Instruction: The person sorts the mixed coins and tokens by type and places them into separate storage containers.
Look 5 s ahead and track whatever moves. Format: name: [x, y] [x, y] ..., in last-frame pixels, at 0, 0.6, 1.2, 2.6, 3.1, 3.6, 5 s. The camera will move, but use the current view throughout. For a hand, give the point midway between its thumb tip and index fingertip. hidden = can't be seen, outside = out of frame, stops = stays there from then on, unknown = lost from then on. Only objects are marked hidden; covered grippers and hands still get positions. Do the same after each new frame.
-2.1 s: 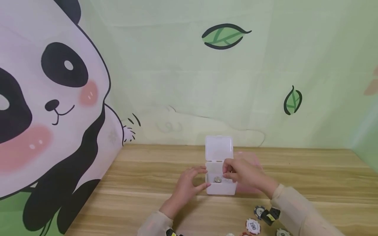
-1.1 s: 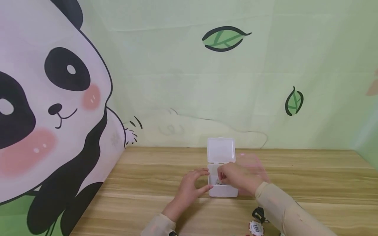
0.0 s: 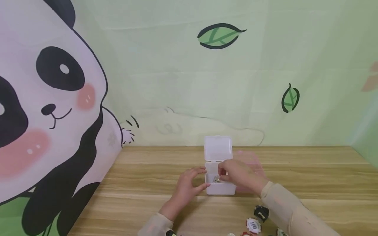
right hand: [216, 173] [220, 177] [221, 192] [224, 228] [225, 228] [226, 228] [225, 223]

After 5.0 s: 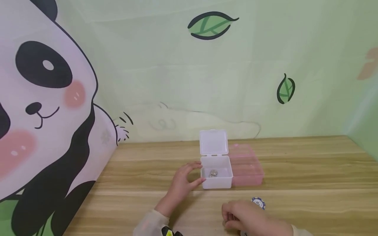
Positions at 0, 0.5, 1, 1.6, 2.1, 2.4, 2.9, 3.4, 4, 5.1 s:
silver coin: [225, 224] [224, 205] [223, 181] [218, 172] [215, 173] stops
left hand: [201, 168] [201, 168] [200, 167] [200, 168] [200, 167] [200, 167] [200, 168] [200, 167] [201, 167] [227, 186]
right hand: [221, 217] [219, 198] [220, 175] [215, 166] [213, 167] [212, 168] [211, 168] [211, 167] [220, 161] [243, 162]

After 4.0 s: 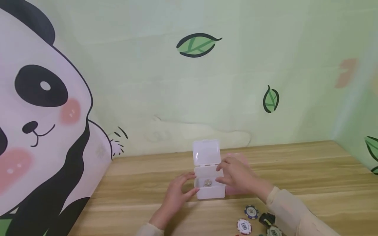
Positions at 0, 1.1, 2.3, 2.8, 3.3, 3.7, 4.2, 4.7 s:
red poker chip marked 5: outside outside outside outside outside outside outside [237, 218]
left hand: [195, 177] [221, 195] [236, 230] [235, 230] [233, 228] [233, 230] [234, 229] [233, 213]
right hand: [213, 171] [236, 170] [245, 174] stops

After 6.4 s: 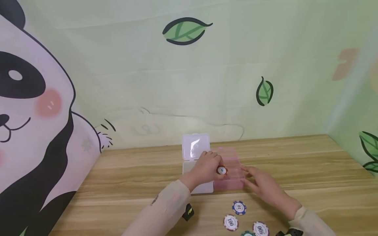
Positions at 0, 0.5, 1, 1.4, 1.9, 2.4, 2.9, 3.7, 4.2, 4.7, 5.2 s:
white poker chip marked 100: [231, 222] [231, 222] [231, 222] [231, 222] [231, 222] [231, 222] [231, 222] [231, 222] [231, 221] [230, 218] [228, 209]
left hand: [218, 168] [217, 167] [219, 166] [223, 170] [227, 189] [228, 203] [229, 213] [227, 214] [226, 212] [226, 210] [224, 203]

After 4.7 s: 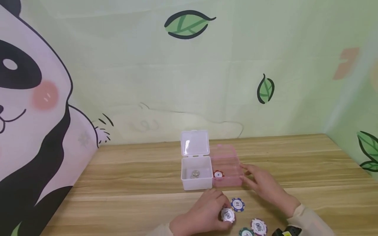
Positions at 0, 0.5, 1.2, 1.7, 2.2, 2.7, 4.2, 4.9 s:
white poker chip marked 100: [228, 215] [227, 206] [225, 187] [223, 171] [225, 168] [225, 168] [224, 174] [224, 174]
left hand: [224, 207] [223, 200] [222, 182] [220, 166] [220, 164] [221, 164] [224, 163] [233, 190]

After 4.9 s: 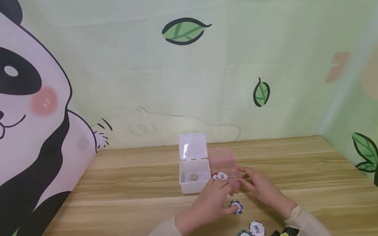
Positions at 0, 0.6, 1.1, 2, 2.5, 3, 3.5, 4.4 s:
green poker chip: [245, 233] [245, 233] [245, 233] [245, 235] [245, 235] [245, 235] [244, 233] [242, 226]
left hand: [231, 193] [235, 208] [239, 220] [238, 226] [239, 225] [239, 224] [238, 222] [237, 218]

